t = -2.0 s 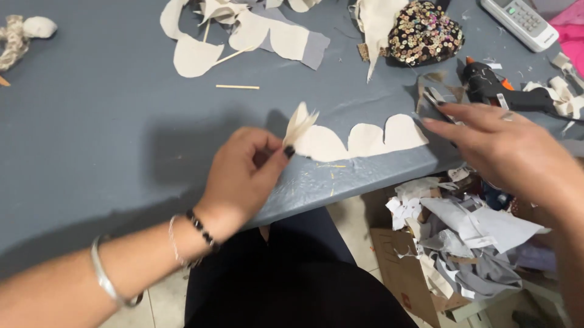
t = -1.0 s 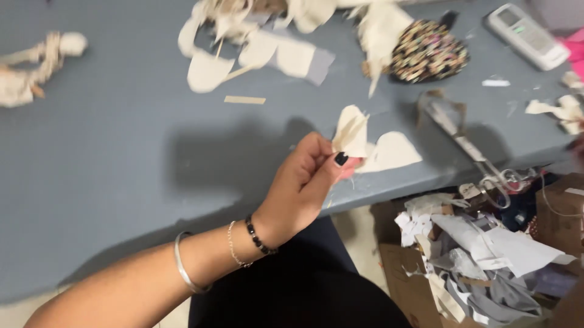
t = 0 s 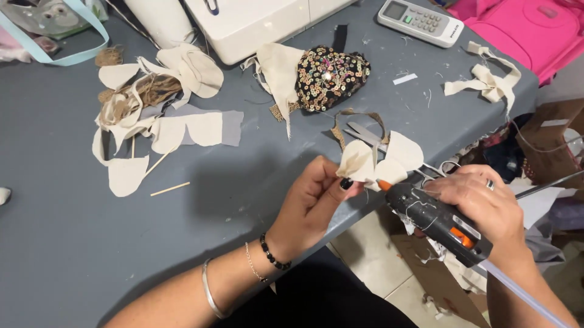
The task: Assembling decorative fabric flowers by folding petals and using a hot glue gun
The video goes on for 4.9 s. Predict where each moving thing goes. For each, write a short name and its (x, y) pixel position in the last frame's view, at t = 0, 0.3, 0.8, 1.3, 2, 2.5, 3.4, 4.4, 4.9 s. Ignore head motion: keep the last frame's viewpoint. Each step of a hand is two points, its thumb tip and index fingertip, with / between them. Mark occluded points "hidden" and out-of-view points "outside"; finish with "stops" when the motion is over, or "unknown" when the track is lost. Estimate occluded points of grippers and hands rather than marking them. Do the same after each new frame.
cream fabric flower with petal strip: (374, 162) (376, 162) (369, 163) (362, 161) (350, 155) (348, 154) (307, 137) (228, 243) (223, 241)
black and orange hot glue gun: (436, 221) (426, 216) (424, 216) (431, 214) (430, 211) (428, 212) (474, 194) (368, 144) (368, 144)
left hand: (348, 183)/(345, 187) (349, 187)/(349, 189) (343, 187)/(344, 191) (338, 181)/(343, 178) (331, 175)/(338, 161) (329, 174)/(337, 160) (289, 163)/(297, 144) (180, 289)/(189, 284) (189, 271)/(196, 263)
right hand: (449, 206)/(432, 197) (436, 203)/(425, 198) (429, 200)/(423, 196) (414, 221)/(426, 197) (412, 222)/(426, 196) (414, 221)/(427, 201) (459, 207)/(472, 185) (265, 252)/(256, 233) (234, 239)/(234, 239)

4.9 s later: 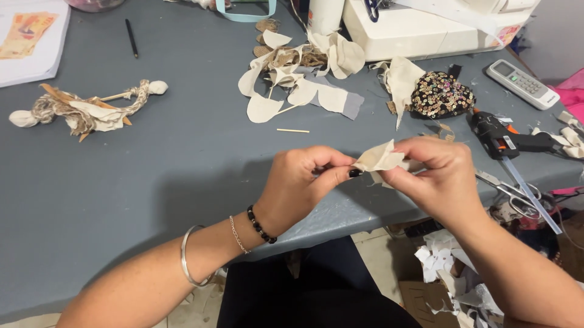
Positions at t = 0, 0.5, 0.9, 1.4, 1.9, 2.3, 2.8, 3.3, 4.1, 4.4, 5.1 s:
cream fabric flower with petal strip: (381, 159) (371, 153) (371, 155) (371, 166) (367, 168) (368, 165) (367, 159) (363, 163) (358, 168) (362, 169) (361, 194)
left hand: (350, 171)/(354, 168) (347, 164)/(348, 157) (348, 167)/(349, 162) (347, 173)/(349, 174) (345, 171)/(345, 175) (350, 175)/(350, 166) (341, 169)/(342, 163) (339, 169)/(342, 164) (337, 170)/(338, 159) (338, 176)/(345, 173) (340, 197)/(335, 196)
right hand: (382, 165)/(383, 164) (373, 166)/(378, 167) (376, 167)/(382, 171) (374, 167)/(381, 167) (368, 173)/(366, 172) (364, 168)/(360, 173) (378, 169)/(370, 160) (363, 163)/(368, 161) (361, 163)/(352, 169) (367, 168)/(358, 172) (366, 198)/(338, 192)

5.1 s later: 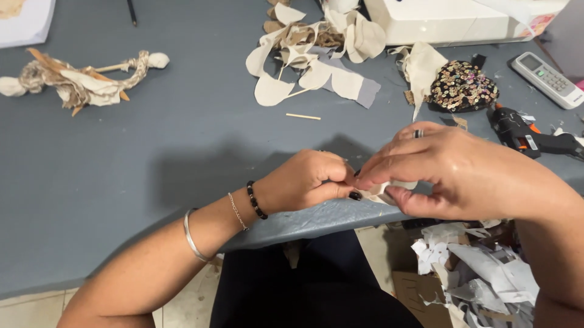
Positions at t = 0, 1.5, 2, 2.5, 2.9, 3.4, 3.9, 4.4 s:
cream fabric flower with petal strip: (378, 191) (372, 175) (371, 163) (366, 154) (363, 155) (357, 161) (373, 162) (399, 142)
left hand: (352, 192)/(347, 191) (351, 175)/(355, 176) (345, 168)/(353, 167) (349, 164)/(352, 157) (348, 159)/(351, 152) (350, 166)/(351, 161) (356, 173)/(351, 175) (391, 159)/(397, 146)
right hand: (387, 198)/(356, 190) (374, 180)/(377, 167) (380, 165)/(369, 155) (366, 161)/(372, 159) (364, 156)/(359, 161) (365, 165)/(356, 164) (394, 166)/(388, 151) (558, 154)/(527, 114)

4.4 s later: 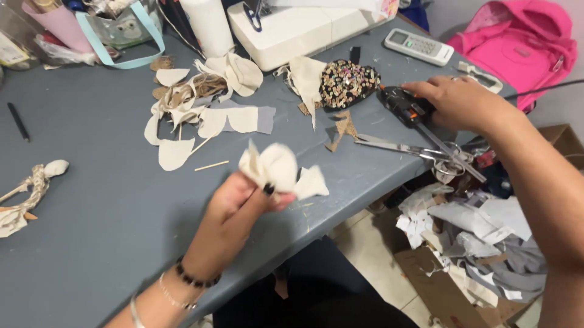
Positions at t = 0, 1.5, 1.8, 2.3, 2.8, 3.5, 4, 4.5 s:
cream fabric flower with petal strip: (276, 169) (391, 86) (382, 86) (382, 79) (375, 96) (310, 179) (294, 188) (288, 194)
black and orange hot glue gun: (410, 105) (460, 121) (461, 124) (456, 127) (422, 102) (414, 111) stops
left hand: (271, 189)/(281, 171) (394, 107)/(402, 85) (386, 111)/(388, 84) (376, 99)/(384, 78) (362, 117)/(368, 98) (287, 195)/(288, 195) (270, 193)/(266, 193) (273, 194)/(267, 193)
right hand: (444, 112)/(407, 87) (451, 137)/(456, 121) (453, 139)/(458, 122) (452, 140)/(453, 125) (462, 107)/(435, 76) (331, 187)/(325, 180) (297, 181)/(300, 187) (287, 186)/(284, 192)

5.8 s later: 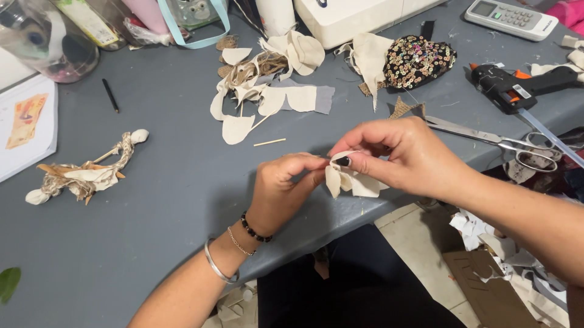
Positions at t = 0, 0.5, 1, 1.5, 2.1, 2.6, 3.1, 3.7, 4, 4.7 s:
cream fabric flower with petal strip: (348, 177) (349, 173) (340, 163) (338, 170) (333, 173) (335, 172) (334, 168) (336, 173) (333, 168) (350, 189)
left hand: (331, 172)/(329, 166) (329, 174)/(330, 168) (323, 171)/(325, 165) (324, 174)/(323, 169) (322, 177)/(324, 179) (322, 178)/(322, 179) (317, 174)/(318, 176) (322, 176)/(323, 174) (320, 172)/(319, 172) (329, 183)/(335, 179)
right hand: (344, 160)/(336, 155) (353, 155)/(335, 140) (349, 166)/(346, 165) (347, 167)/(338, 164) (351, 174)/(338, 173) (349, 186)/(340, 171) (346, 167)/(342, 166) (352, 178)/(340, 170) (359, 188)/(340, 166) (349, 173)/(348, 179)

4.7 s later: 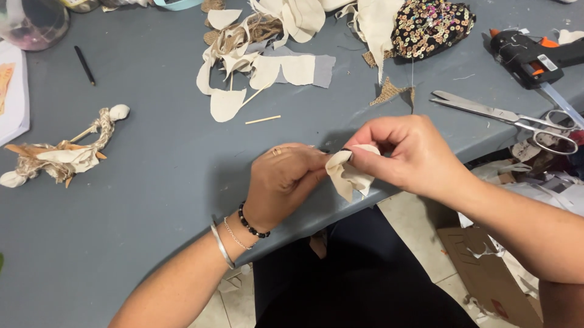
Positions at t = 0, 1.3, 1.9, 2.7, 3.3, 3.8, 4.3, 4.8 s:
cream fabric flower with petal strip: (350, 173) (346, 154) (394, 112) (472, 68) (493, 73) (485, 60) (479, 58) (452, 84)
black and orange hot glue gun: (531, 58) (531, 58) (544, 54) outside outside outside outside (560, 155)
left hand: (327, 167)/(334, 161) (329, 167)/(321, 170) (391, 133)/(393, 114) (460, 95)/(466, 75) (478, 105)/(494, 76) (467, 88)/(485, 72) (461, 83)/(474, 75) (444, 99)/(445, 99)
right hand: (350, 155)/(349, 162) (361, 173)/(348, 136) outside outside (578, 163)/outside (575, 164)/outside (571, 171)/outside (543, 187)/(554, 152)

